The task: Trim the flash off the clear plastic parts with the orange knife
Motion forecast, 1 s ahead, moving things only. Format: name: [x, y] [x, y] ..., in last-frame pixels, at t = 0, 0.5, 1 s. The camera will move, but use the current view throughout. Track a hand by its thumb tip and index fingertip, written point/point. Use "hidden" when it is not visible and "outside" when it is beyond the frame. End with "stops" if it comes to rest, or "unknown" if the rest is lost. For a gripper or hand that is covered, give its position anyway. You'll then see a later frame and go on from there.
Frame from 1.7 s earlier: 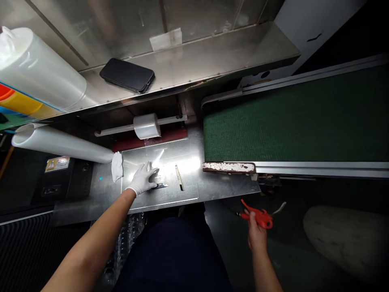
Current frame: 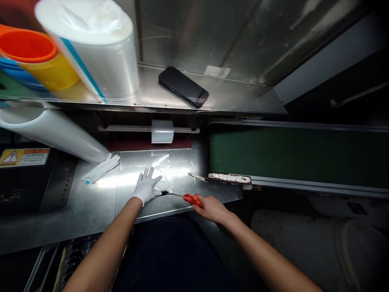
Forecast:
orange air blow gun: [192, 200] [241, 235] [248, 209]
left hand: [160, 193]/[161, 177] [151, 188]/[151, 184] [173, 205]/[162, 199]
right hand: [194, 206]/[196, 204] [238, 234]/[235, 230] [241, 207]/[238, 205]

